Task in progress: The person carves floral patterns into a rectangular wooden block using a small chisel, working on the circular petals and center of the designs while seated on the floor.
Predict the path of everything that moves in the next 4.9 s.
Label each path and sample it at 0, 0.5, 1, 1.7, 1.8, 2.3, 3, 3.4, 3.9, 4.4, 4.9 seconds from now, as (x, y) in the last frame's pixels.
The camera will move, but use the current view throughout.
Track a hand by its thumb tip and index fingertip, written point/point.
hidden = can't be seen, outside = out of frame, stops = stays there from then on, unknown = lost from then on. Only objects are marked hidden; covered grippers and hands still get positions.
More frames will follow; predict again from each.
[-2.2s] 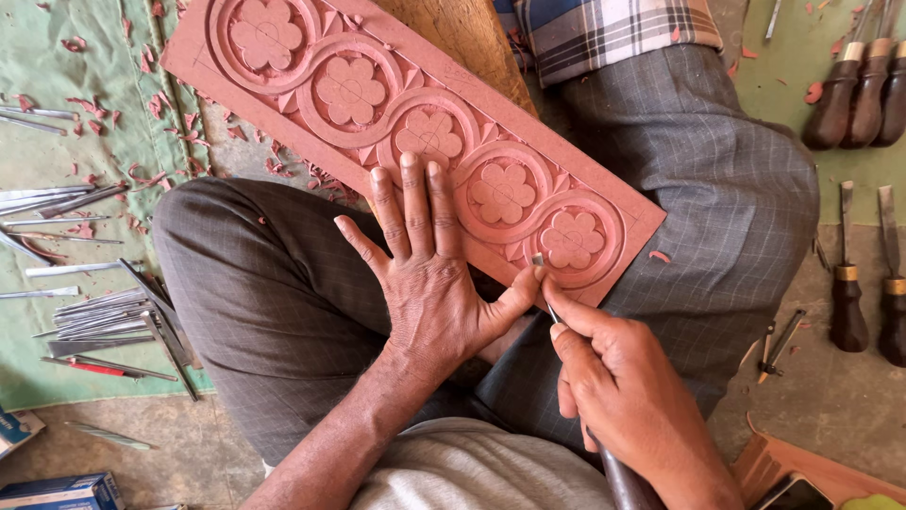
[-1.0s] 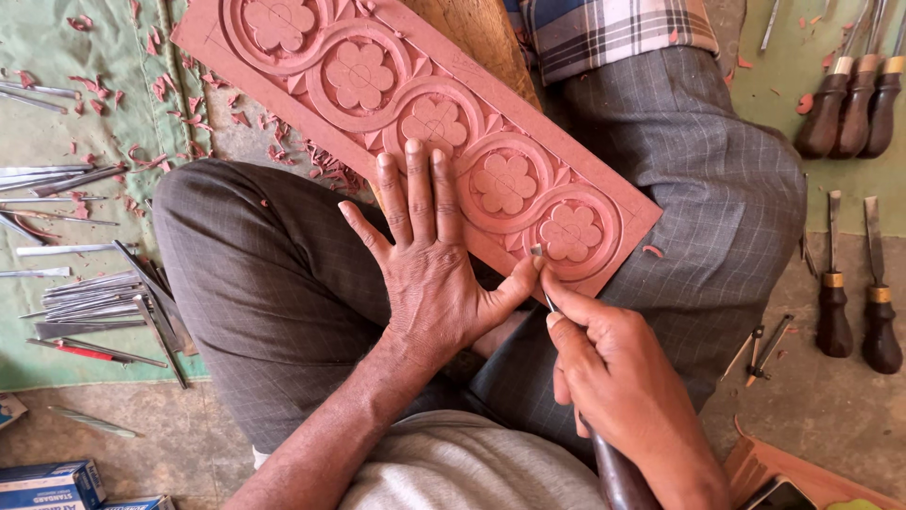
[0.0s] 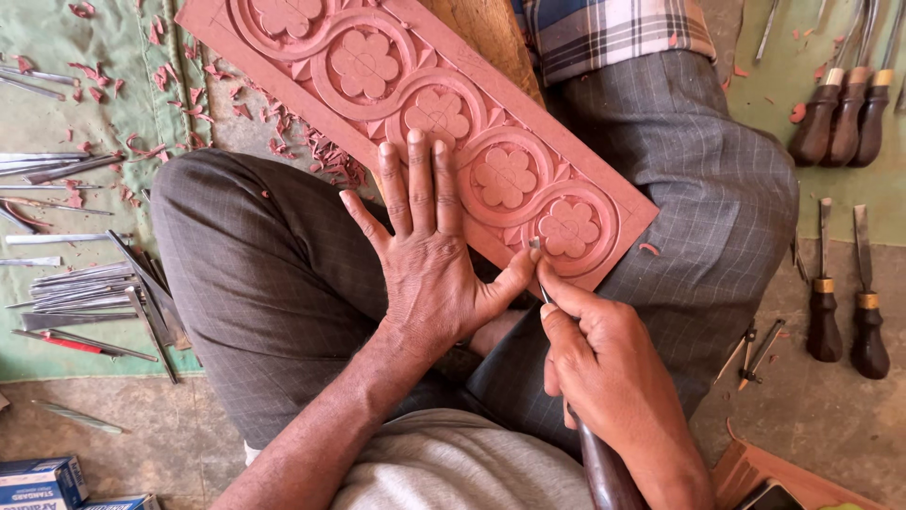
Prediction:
pink carved wooden block: (435, 119) (435, 120) (435, 131) (422, 106) (422, 106) (425, 95) (424, 93) (427, 98) (418, 102) (425, 97) (446, 127)
small chisel with dark wooden handle: (569, 363) (559, 361) (622, 370) (675, 381) (639, 381) (554, 352) (558, 352) (551, 344) (647, 342) (771, 329) (794, 307)
left hand: (538, 251)/(435, 142) (536, 243)/(436, 142) (518, 238)/(437, 147) (519, 351)/(510, 348) (501, 327)/(494, 322) (535, 258)/(429, 107) (529, 237)/(432, 108) (532, 231)/(434, 112) (495, 271)/(390, 197) (477, 201)/(338, 111) (475, 307)/(376, 210)
right hand: (538, 301)/(531, 252) (530, 295)/(524, 249) (613, 309)/(635, 236) (680, 337)/(675, 296) (643, 335)/(643, 287) (539, 304)/(533, 251) (539, 294)/(526, 243) (537, 293)/(526, 245) (642, 304)/(663, 241) (769, 290)/(793, 234) (810, 264)/(812, 236)

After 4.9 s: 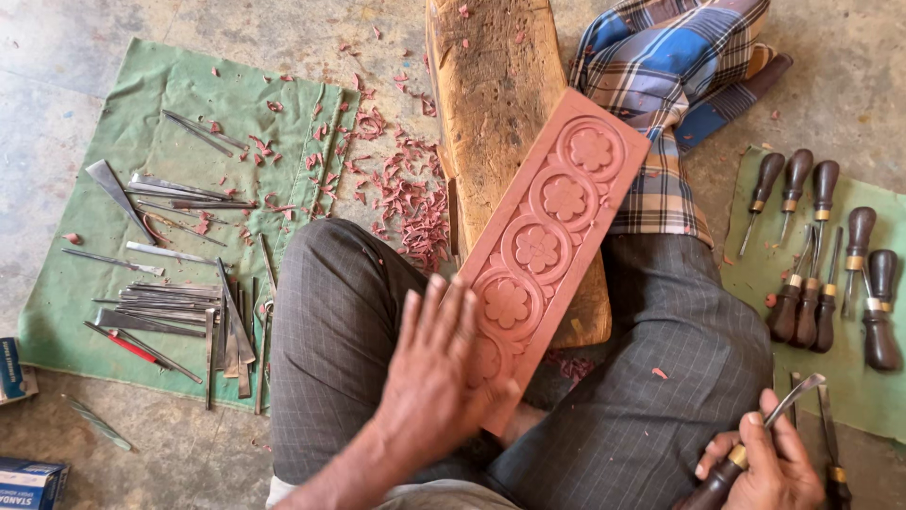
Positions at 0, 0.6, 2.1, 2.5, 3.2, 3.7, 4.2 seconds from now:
pink carved wooden block: (535, 249) (532, 252) (467, 315) (441, 332) (436, 326) (433, 321) (438, 329)
small chisel with dark wooden handle: (739, 456) (732, 448) (567, 458) (512, 467) (506, 451) (488, 449) (483, 433)
left hand: (510, 383)/(460, 290) (610, 359)/(595, 253) (451, 469)/(380, 334) (453, 397)/(372, 310) (442, 378)/(375, 305) (434, 367)/(379, 303) (440, 391)/(382, 310)
right hand: (749, 420)/(750, 401) (735, 409)/(750, 384) (560, 417)/(556, 357) (491, 432)/(473, 383) (467, 419)/(458, 382) (463, 417)/(445, 377) (470, 401)/(460, 356)

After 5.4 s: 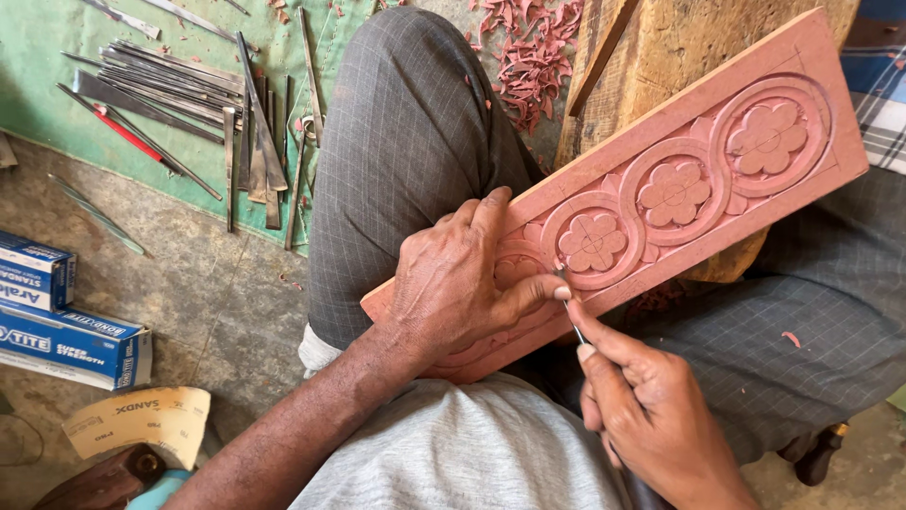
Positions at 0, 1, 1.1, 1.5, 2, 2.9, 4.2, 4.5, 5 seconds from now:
small chisel with dark wooden handle: (606, 397) (595, 385) (591, 386) (590, 315) (612, 385) (580, 371) (621, 374) (592, 371) (611, 350)
left hand: (564, 298)/(498, 190) (562, 279)/(498, 188) (559, 277)/(496, 187) (528, 236)/(493, 178) (564, 299)/(487, 180) (551, 263)/(489, 185) (564, 278)/(484, 240) (557, 265)/(485, 236) (548, 257)/(490, 230)
right hand: (579, 355)/(565, 300) (573, 345)/(555, 299) (571, 344)/(556, 296) (585, 271)/(582, 209) (589, 348)/(572, 292) (557, 325)/(544, 280) (582, 328)/(558, 278) (564, 327)/(548, 280) (610, 283)/(610, 225)

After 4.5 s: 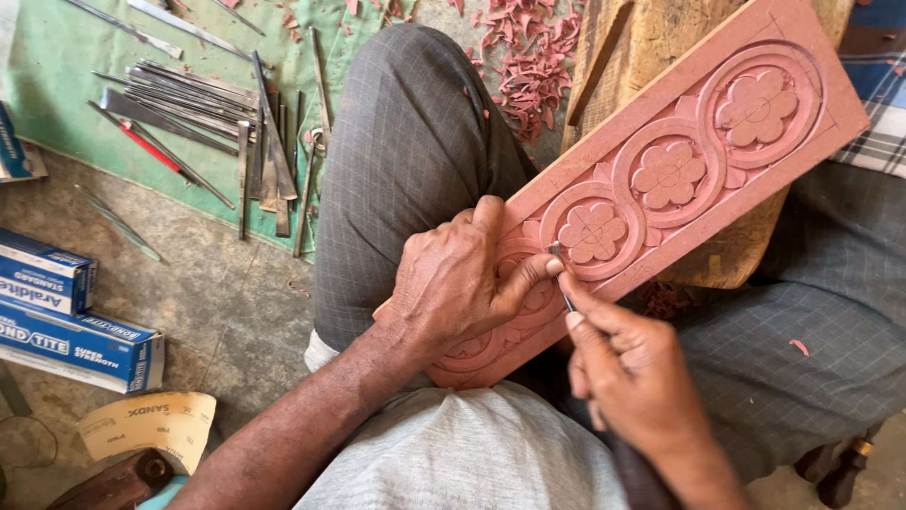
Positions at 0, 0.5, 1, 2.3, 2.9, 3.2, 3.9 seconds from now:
pink carved wooden block: (592, 232) (589, 232) (589, 227) (590, 224) (590, 217) stops
small chisel with dark wooden handle: (597, 375) (616, 353) (632, 371) (629, 368) (565, 349) (606, 295) (619, 358)
left hand: (560, 268)/(490, 240) (551, 259)/(494, 233) (569, 276)/(490, 239) (563, 269)/(490, 234) (547, 242)/(491, 233) (534, 232)/(492, 231) (558, 252)/(489, 237)
right hand: (569, 330)/(553, 284) (614, 285)/(613, 228) (593, 326)/(566, 278) (593, 320)/(566, 271) (543, 305)/(537, 256) (621, 250)/(642, 186) (578, 308)/(557, 255)

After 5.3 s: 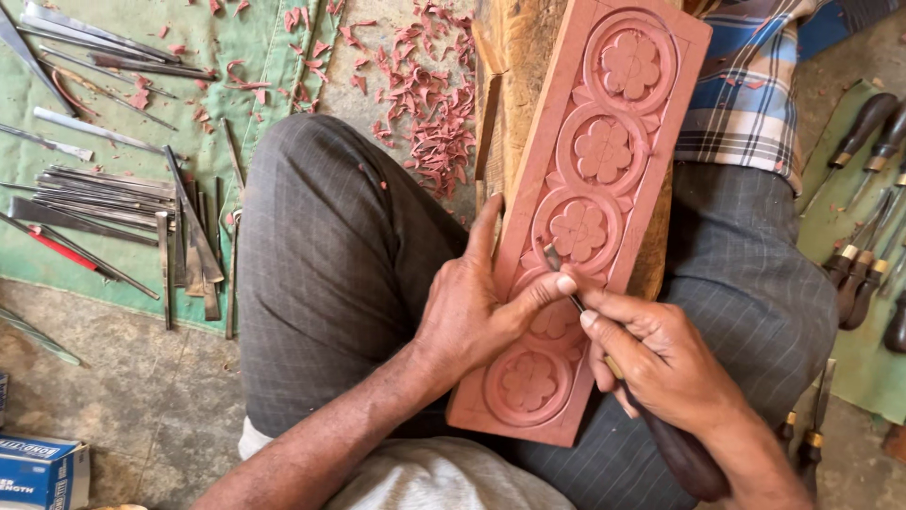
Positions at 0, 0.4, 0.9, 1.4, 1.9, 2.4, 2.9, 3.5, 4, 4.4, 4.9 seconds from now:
pink carved wooden block: (576, 229) (588, 233) (587, 233) (591, 235) (593, 234) (590, 234) (592, 231) (588, 228) (589, 226) (586, 206) (582, 207)
small chisel with dark wooden handle: (616, 366) (642, 356) (593, 357) (616, 364) (624, 363) (585, 356) (610, 348) (618, 351) (573, 347) (622, 321) (604, 336)
left hand: (568, 282)/(489, 189) (567, 274)/(491, 195) (558, 262)/(496, 198) (563, 274)/(494, 196) (570, 270)/(500, 189) (558, 263)/(498, 197) (554, 255)/(498, 196) (565, 263)/(493, 191) (551, 249)/(499, 193) (550, 241)/(496, 191) (555, 240)/(506, 177)
right hand: (593, 322)/(569, 283) (604, 315)/(566, 274) (559, 311)/(548, 262) (592, 327)/(569, 278) (597, 326)/(570, 285) (563, 315)/(550, 265) (596, 297)/(588, 243) (587, 316)/(562, 277) (553, 298)/(548, 251) (620, 265)/(621, 206) (580, 291)/(556, 253)

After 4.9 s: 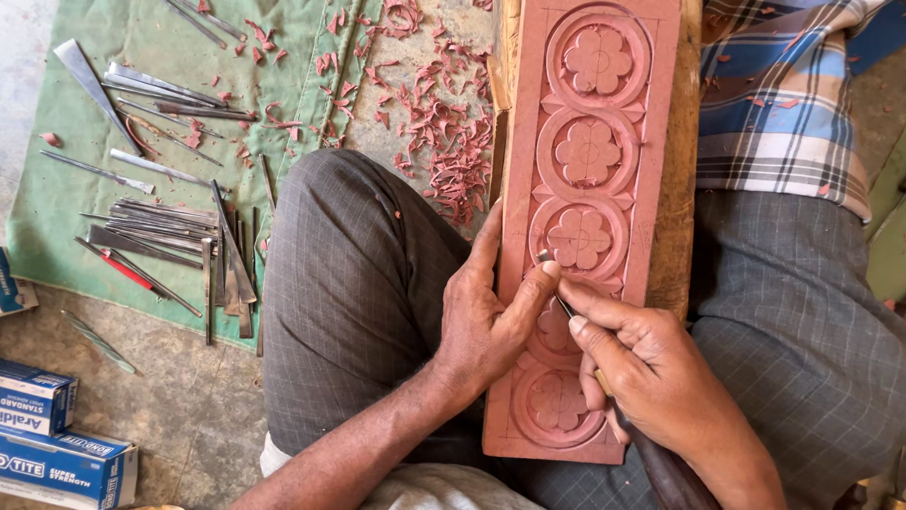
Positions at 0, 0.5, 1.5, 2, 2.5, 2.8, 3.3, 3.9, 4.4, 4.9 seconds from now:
pink carved wooden block: (579, 238) (577, 235) (577, 233) (580, 213) (576, 214) (575, 212) (571, 211) (568, 210) (568, 209) (569, 185)
small chisel with dark wooden handle: (607, 380) (560, 377) (589, 375) (543, 347) (650, 357) (629, 367) (668, 361) (659, 346) (645, 350) (645, 329)
left hand: (547, 273)/(502, 207) (532, 252)/(499, 196) (538, 257)/(502, 197) (525, 242)/(498, 191) (534, 253)/(495, 185) (532, 260)/(498, 186) (570, 265)/(491, 179) (556, 255)/(494, 180) (550, 253)/(493, 180) (527, 239)/(490, 200)
right hand: (578, 328)/(561, 285) (537, 318)/(533, 265) (561, 319)/(547, 270) (540, 281)/(546, 231) (637, 305)/(639, 241) (608, 323)/(599, 265) (624, 323)/(592, 282) (621, 310)/(581, 271) (608, 310)/(571, 270) (634, 282)/(630, 213)

